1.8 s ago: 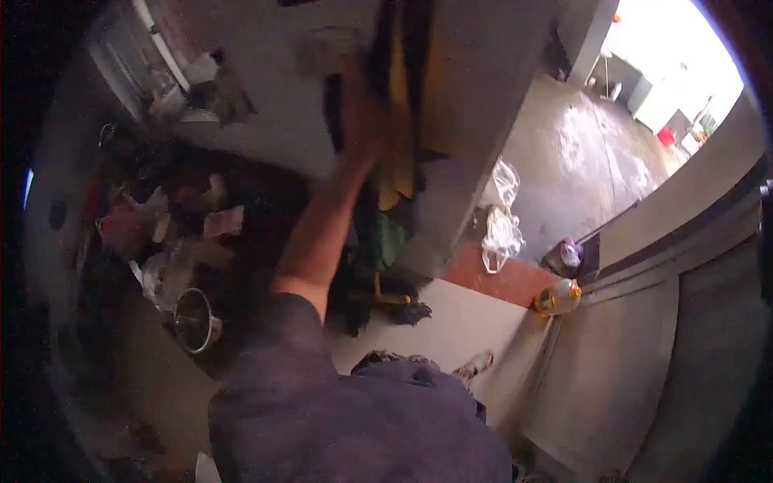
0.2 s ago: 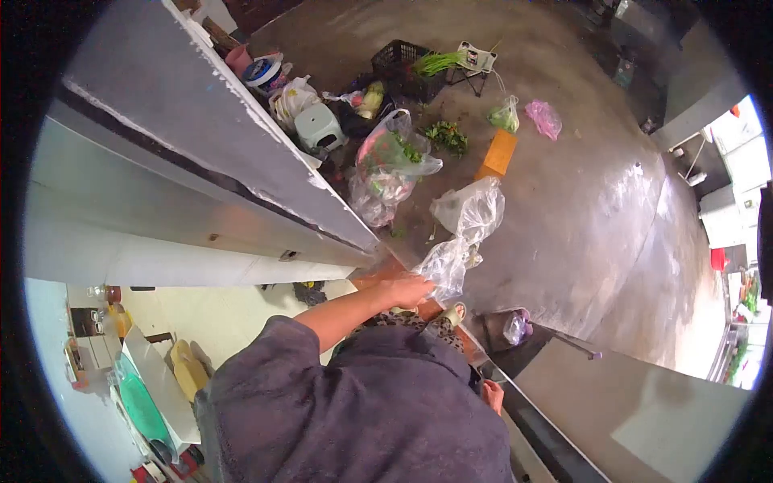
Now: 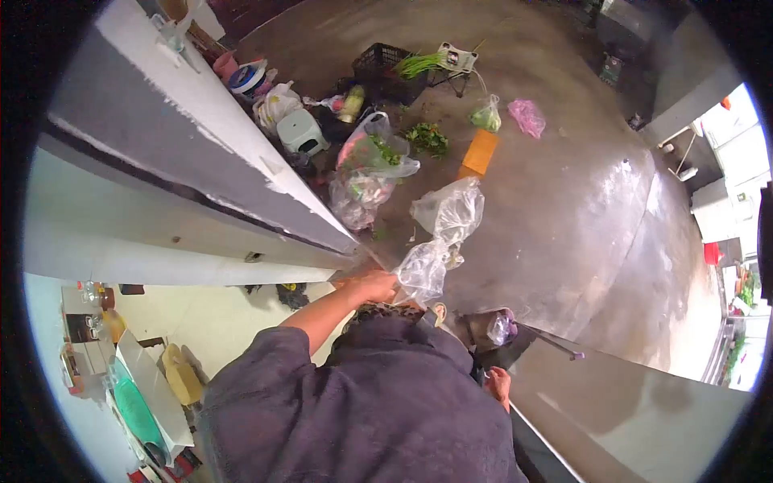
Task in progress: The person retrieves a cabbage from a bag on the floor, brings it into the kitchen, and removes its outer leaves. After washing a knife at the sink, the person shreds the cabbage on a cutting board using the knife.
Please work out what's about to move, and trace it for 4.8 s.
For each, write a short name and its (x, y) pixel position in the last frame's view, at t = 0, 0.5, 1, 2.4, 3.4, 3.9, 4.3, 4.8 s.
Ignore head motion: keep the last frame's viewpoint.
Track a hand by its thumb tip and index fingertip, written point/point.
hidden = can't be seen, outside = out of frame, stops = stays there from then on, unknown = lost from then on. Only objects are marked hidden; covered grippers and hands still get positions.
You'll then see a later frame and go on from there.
clear bag with red tomatoes: (335, 103) (335, 103) (335, 103) (335, 103) (335, 103) (335, 103) (334, 105) (343, 82)
left hand: (393, 295)/(392, 284) (409, 280)/(405, 285) (459, 209)/(456, 215) (485, 129)/(480, 128) (435, 89)/(440, 97) (390, 104)/(389, 108) (374, 100)/(372, 102) (359, 95)/(352, 98)
right hand: (489, 371)/(490, 368) (527, 343)/(526, 340) (578, 251)/(573, 252) (541, 109)/(537, 111) (467, 43)/(472, 45) (372, 84)/(369, 86) (328, 103)/(323, 100) (339, 77)/(337, 78)

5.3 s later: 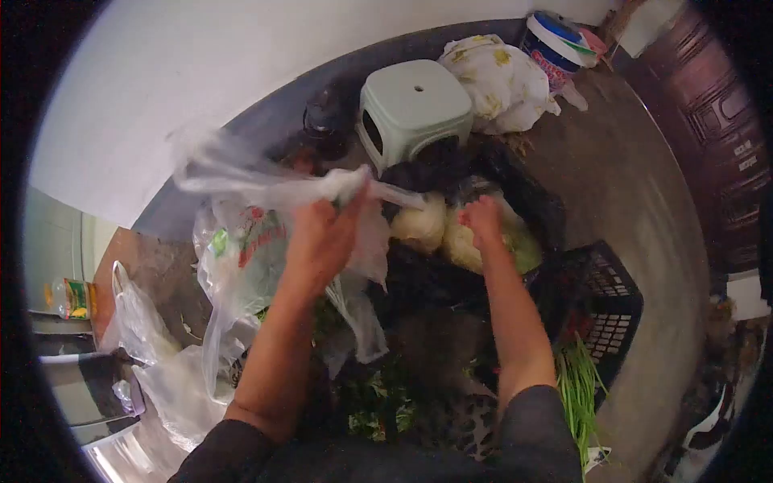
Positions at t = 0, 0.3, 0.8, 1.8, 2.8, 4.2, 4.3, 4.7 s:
large napa cabbage: (466, 243) (466, 243) (466, 243) (466, 243) (466, 243) (475, 245) (472, 240) (501, 219)
clear bag with red tomatoes: (344, 211) (336, 182) (354, 195) hidden hidden hidden hidden hidden
clear bag of pale vegetables: (478, 190) (473, 186) (481, 176) (605, 345) (604, 294) stops
left hand: (364, 195)/(361, 197) (313, 153)/(329, 173) (345, 157)/(360, 181) (540, 295)/(551, 254) (478, 291)/(467, 262) (458, 219)/(475, 227) (454, 215)/(474, 223) (466, 206)/(500, 214)
right hand: (464, 203)/(466, 194) (463, 195)/(467, 189) (539, 146)/(535, 147) (709, 352)/(702, 345) (569, 257)/(568, 246) (474, 220)/(486, 226) (466, 220)/(486, 221) (480, 240)/(519, 205)

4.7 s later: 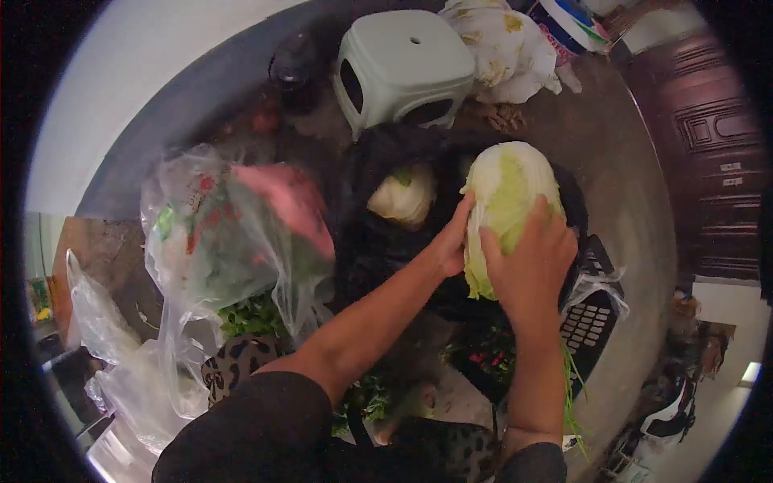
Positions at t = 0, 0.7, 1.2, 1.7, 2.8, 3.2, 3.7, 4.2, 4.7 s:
large napa cabbage: (512, 211) (368, 75) (455, 215) (505, 239) hidden hidden hidden hidden hidden
left hand: (468, 188)/(503, 200) (296, 27)/(404, 24) (353, 111)/(438, 120) (454, 185)/(475, 185) unknown
right hand: (491, 239)/(542, 202) (487, 229)/(479, 216) (580, 239)/(531, 179) unknown

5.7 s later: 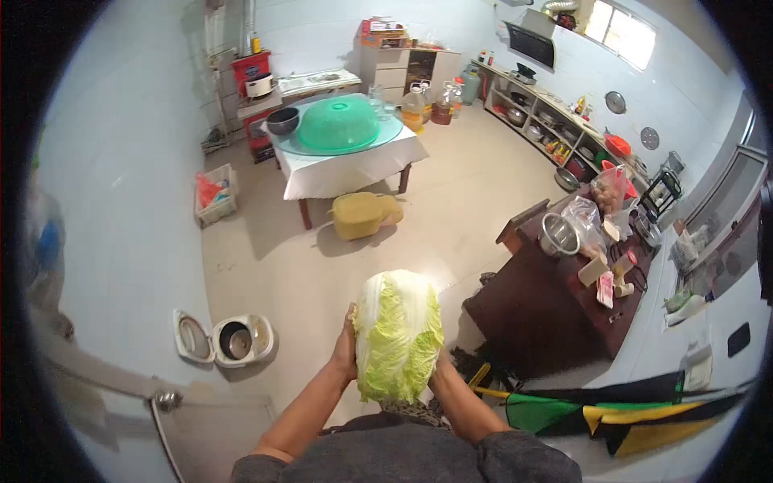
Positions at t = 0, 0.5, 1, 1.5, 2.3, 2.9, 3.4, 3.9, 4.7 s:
large napa cabbage: (397, 336) (443, 196) (480, 144) (507, 122) (544, 119) (568, 118) (584, 125) (597, 135) (611, 144)
left hand: (350, 301)/(383, 304) (425, 156)/(442, 169) (470, 115)/(482, 125) (501, 98)/(510, 106) (542, 106)/(547, 112) (569, 109)/(572, 113) (589, 121)/(591, 125) (601, 130)/(603, 134) (613, 139)/(615, 143)
right hand: (427, 310)/(400, 306) (470, 183)/(454, 181) (497, 141)/(488, 141) (518, 119)/(511, 119) (556, 118)/(550, 118) (581, 119)/(576, 121) (596, 130)/(595, 133) (607, 170)/(604, 177) (609, 175)/(605, 182)

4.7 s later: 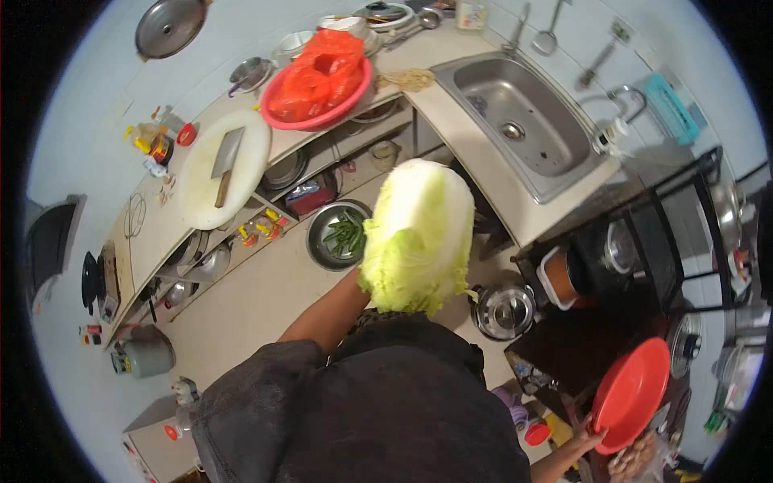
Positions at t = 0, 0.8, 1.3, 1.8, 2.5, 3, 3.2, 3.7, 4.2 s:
large napa cabbage: (419, 237) (411, 175) (464, 169) (499, 157) (500, 164) stops
cleaver with wooden handle: (226, 161) (226, 161) (226, 161) (226, 161) (226, 161) (226, 161) (226, 156) (227, 163) (375, 85)
left hand: (402, 213)/(430, 215) (384, 134)/(413, 139) (457, 132)/(456, 125) (513, 124)/(504, 119) (486, 119)/(477, 117) (275, 180)/(254, 177) (233, 189)/(219, 186) (231, 187)/(224, 191) (356, 139)/(349, 131)
right hand: (608, 427)/(599, 419) (468, 193)/(482, 183) (505, 174)/(481, 167) (537, 165)/(510, 159) (540, 175)/(527, 176) (559, 175)/(562, 175) (561, 158)/(571, 160) (519, 175)/(537, 168) (453, 117)/(467, 102)

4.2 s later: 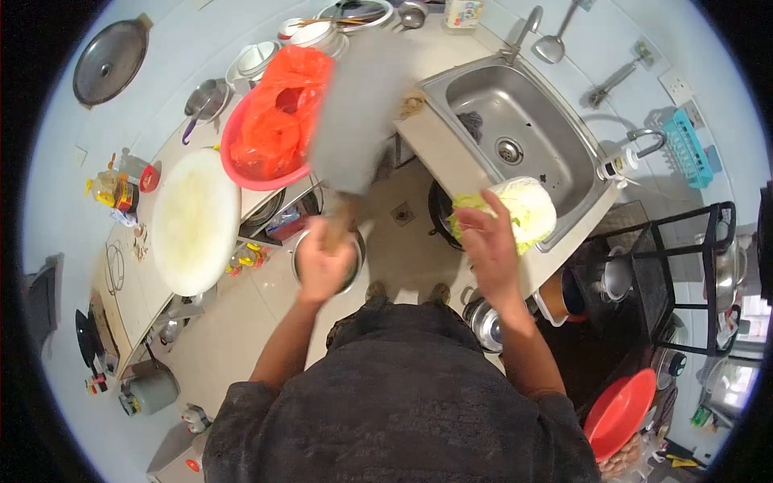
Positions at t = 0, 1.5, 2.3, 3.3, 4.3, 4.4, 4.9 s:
large napa cabbage: (513, 214) (513, 217) (510, 214) (509, 219) (507, 221) (505, 218) (497, 203)
cleaver with wooden handle: (356, 133) (547, 204) (539, 195) (590, 233) (549, 249) stops
left hand: (346, 241)/(335, 231) (533, 244)/(539, 190) (531, 240)/(538, 187) (535, 241)/(538, 188) (532, 234)/(536, 180) (531, 230)/(533, 175) (525, 199)/(511, 155)
right hand: (472, 230)/(488, 196) (579, 254)/(581, 245) (566, 229)/(568, 223) (593, 254)/(588, 262) (540, 277)/(550, 282) (543, 274)/(552, 278) (517, 217)/(521, 217)

